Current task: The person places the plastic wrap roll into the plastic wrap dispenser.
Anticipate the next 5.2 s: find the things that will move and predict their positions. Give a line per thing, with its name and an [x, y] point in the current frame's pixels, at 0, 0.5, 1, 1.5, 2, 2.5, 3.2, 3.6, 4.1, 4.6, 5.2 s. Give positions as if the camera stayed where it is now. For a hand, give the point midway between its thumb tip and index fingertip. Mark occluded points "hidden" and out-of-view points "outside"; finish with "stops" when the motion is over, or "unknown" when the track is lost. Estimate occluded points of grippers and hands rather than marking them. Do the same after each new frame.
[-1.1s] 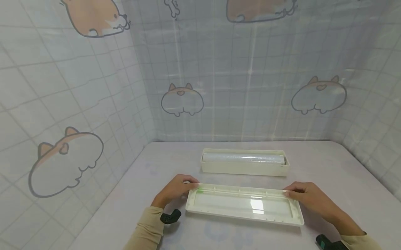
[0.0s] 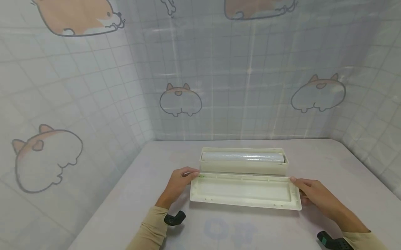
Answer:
white plastic wrap dispenser lid: [245, 191] [245, 188] [246, 186] [247, 184] [246, 181] [246, 178] [247, 176] [248, 173] [249, 165] [249, 157] [249, 156]
left hand: [194, 174] [191, 171] [191, 174] [193, 175] [192, 172] [192, 170] [192, 172] [192, 170] [192, 162] [194, 157] [198, 156]
right hand: [288, 182] [287, 178] [290, 176] [292, 175] [292, 173] [291, 172] [292, 172] [293, 171] [294, 164] [293, 155] [292, 152]

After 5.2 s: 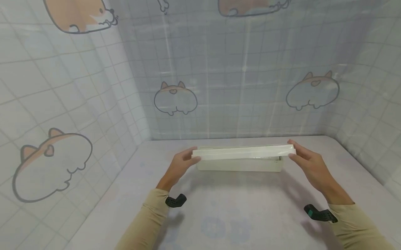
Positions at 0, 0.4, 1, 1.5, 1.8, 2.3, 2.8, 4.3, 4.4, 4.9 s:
right hand: [286, 148] [285, 149] [282, 152] [279, 153] stops

